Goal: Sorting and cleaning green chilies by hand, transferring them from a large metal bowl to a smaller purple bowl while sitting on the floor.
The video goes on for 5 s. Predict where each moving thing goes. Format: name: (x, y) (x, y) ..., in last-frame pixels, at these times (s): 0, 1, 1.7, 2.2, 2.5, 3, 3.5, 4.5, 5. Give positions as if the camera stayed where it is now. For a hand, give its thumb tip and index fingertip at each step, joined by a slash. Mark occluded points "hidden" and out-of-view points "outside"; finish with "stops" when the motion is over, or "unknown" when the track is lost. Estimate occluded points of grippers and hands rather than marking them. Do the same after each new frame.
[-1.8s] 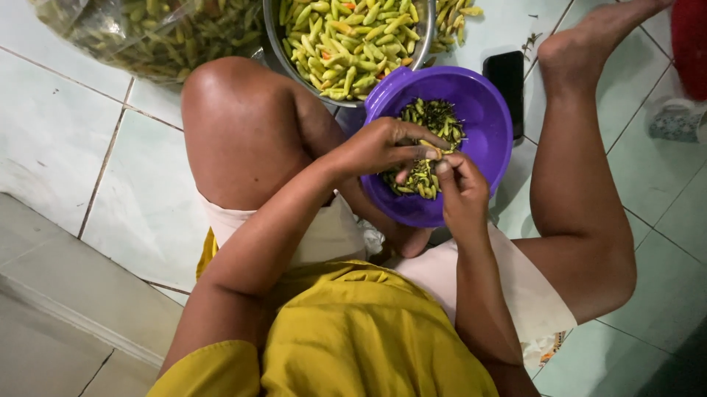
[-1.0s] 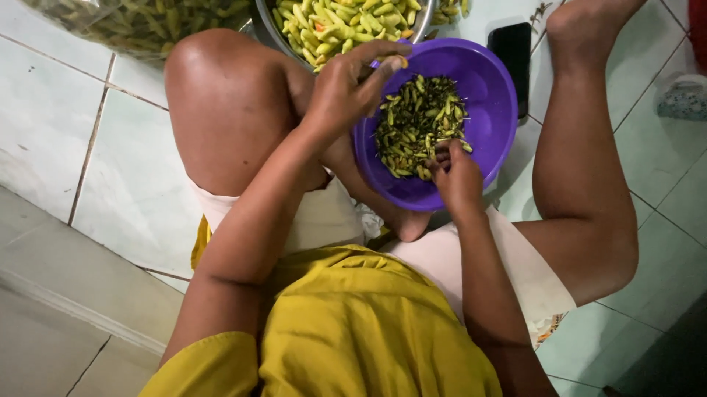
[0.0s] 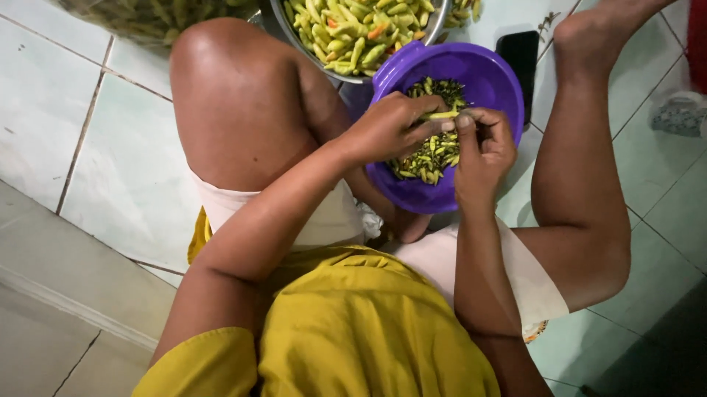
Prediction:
short green chili: hidden hidden hidden hidden hidden (465, 116) (432, 124) hidden hidden
long yellow-green chili: hidden hidden hidden hidden hidden hidden hidden (476, 98) (469, 119)
left hand: (444, 117)/(449, 112) (432, 123)/(442, 101) (433, 115)/(439, 101) (437, 123)/(449, 102) (434, 120)/(444, 103) (432, 121)/(434, 104) (415, 140)/(418, 130) (417, 142)/(416, 133) (413, 139)/(421, 121)
right hand: (465, 114)/(467, 112) (431, 154)/(437, 142) (439, 145)/(450, 145) (443, 146)/(451, 146) (454, 150)/(461, 135) (469, 125)/(481, 119) (437, 131)/(434, 116) (493, 109)/(509, 88) (492, 131)/(493, 125)

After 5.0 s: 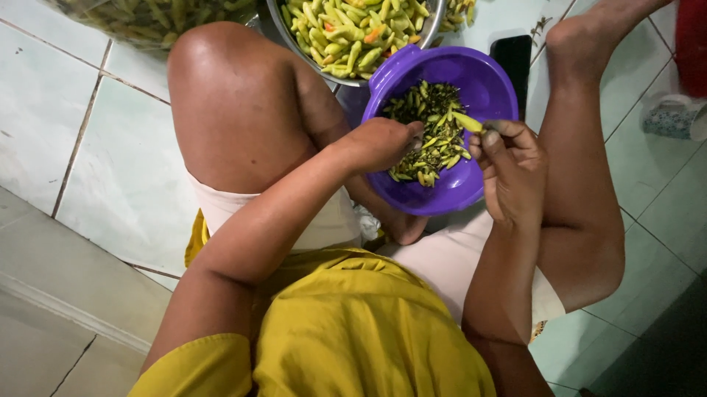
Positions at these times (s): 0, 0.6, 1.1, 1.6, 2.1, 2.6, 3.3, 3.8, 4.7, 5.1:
long yellow-green chili: (467, 122) (478, 72) (487, 30) stops
plump light green chili: hidden hidden hidden (436, 154) (429, 141) (430, 129) (431, 134) hidden hidden hidden
right hand: (489, 134)/(490, 128) (481, 112)/(484, 103) (438, 188)/(441, 164) (455, 163)/(457, 153) (441, 144)/(443, 136) (433, 181)/(431, 171) (449, 148)/(454, 142) (445, 140)/(446, 139) (406, 176)/(407, 172) (454, 138)/(462, 130)

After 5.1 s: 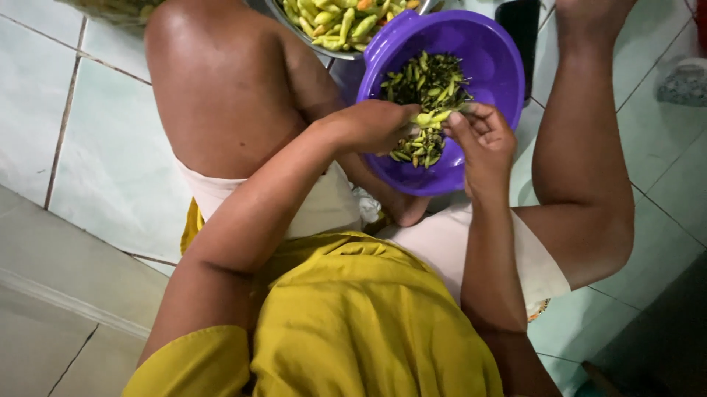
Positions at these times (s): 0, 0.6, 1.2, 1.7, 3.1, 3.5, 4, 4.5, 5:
purple plastic bowl: (442, 101) (442, 101) (442, 101) (442, 101) (451, 110) (425, 120) (424, 104) (434, 95) (434, 95)
left hand: (406, 128)/(416, 108) (405, 131)/(409, 111) (397, 150)/(391, 143) (392, 151)/(390, 143) (394, 108)/(401, 117) (380, 79)/(371, 82) (374, 82)/(379, 84) (392, 67)/(406, 66) (389, 56)/(407, 56)
right hand: (455, 115)/(464, 106) (450, 124)/(456, 125) (414, 137)/(422, 138) (408, 149)/(421, 116) (486, 153)/(495, 149) (472, 156)/(478, 149) (471, 135)/(475, 134) (478, 104)/(498, 88) (391, 103)/(403, 86)

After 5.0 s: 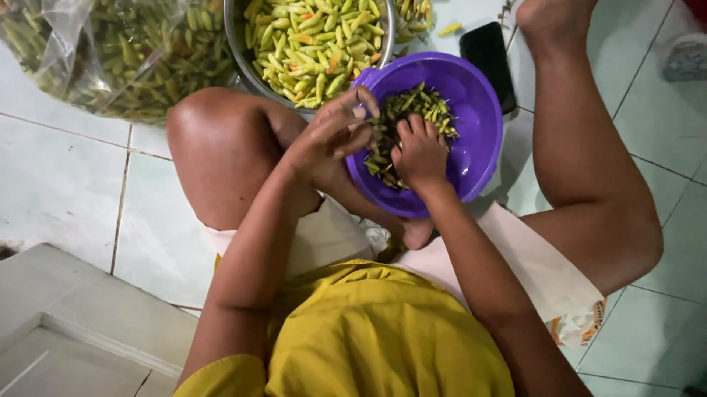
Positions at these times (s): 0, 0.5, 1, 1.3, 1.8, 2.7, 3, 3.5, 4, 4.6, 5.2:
pale yellow chili: hidden hidden hidden hidden hidden (432, 165) (422, 159) (419, 155) (418, 154) (412, 150) (401, 133)
left hand: (356, 116)/(374, 111) (377, 123)/(390, 121) (414, 164)/(419, 157) (413, 164)/(417, 161) (409, 166)/(417, 159) (402, 160)/(408, 148) (403, 153)/(407, 161) (400, 154)/(410, 138) (406, 149)/(413, 134) (400, 146)/(407, 129) (397, 147)/(400, 124)
right hand: (395, 148)/(402, 132) (454, 155)/(449, 149) (443, 154)/(450, 146) (424, 157)/(431, 150) (439, 156)/(438, 157) (443, 174)/(441, 167) (435, 165)/(438, 164) (436, 156)/(433, 161) (436, 157)/(430, 163) (414, 159)/(418, 142) (427, 111)/(430, 90)

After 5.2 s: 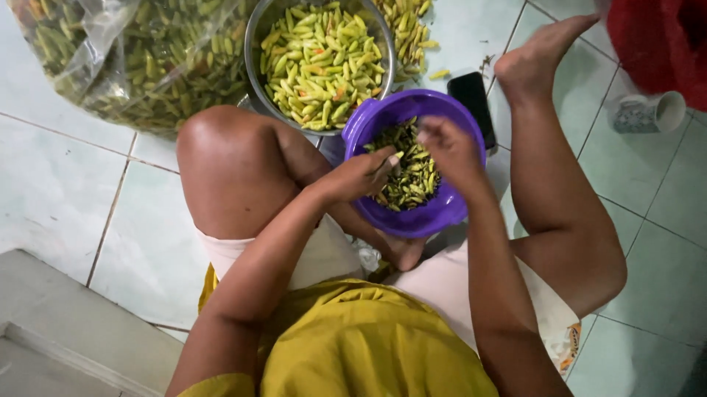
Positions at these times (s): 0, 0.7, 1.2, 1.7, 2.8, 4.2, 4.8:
orange chili: hidden hidden hidden hidden (425, 169) (384, 124) (354, 101)
left hand: (393, 168)/(395, 148) (386, 152)/(387, 133) (388, 158)/(387, 137) (387, 159)/(387, 135) (363, 117)/(352, 78) (378, 127)/(385, 132) (349, 108)/(365, 103)
right hand: (420, 138)/(423, 120) (414, 180)/(413, 172) (432, 182)/(432, 171) (399, 186)/(389, 181) (440, 179)/(440, 173) (408, 203)/(409, 202) (409, 195)/(409, 181)

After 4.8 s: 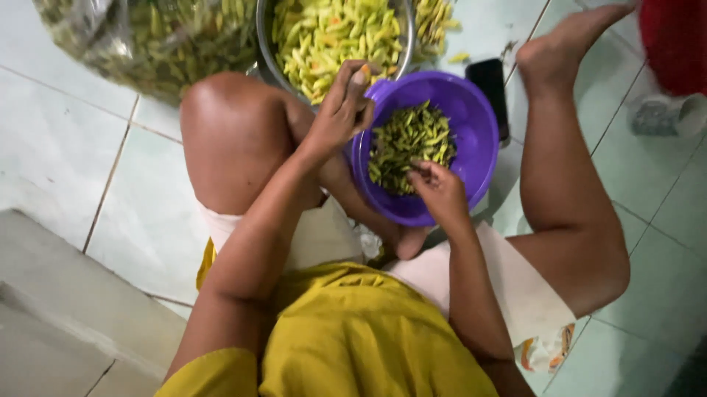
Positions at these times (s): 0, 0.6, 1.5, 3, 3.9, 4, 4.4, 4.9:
orange chili: (366, 72) (345, 72) stops
small pale green chili: hidden hidden hidden hidden (420, 152) (419, 152) (427, 151) (414, 124)
left hand: (362, 78)/(378, 74) (398, 120)/(418, 103) (419, 144)/(421, 147) (374, 93)/(373, 83) (412, 144)/(420, 127) (416, 142)/(417, 126) (418, 144)/(419, 136) (405, 130)/(412, 120)
right hand: (411, 179)/(412, 164) (452, 160)/(456, 154) (436, 149)/(432, 146) (397, 173)/(407, 169) (424, 157)/(430, 154) (423, 158)/(429, 156) (429, 159)/(434, 153) (455, 148)/(461, 136)

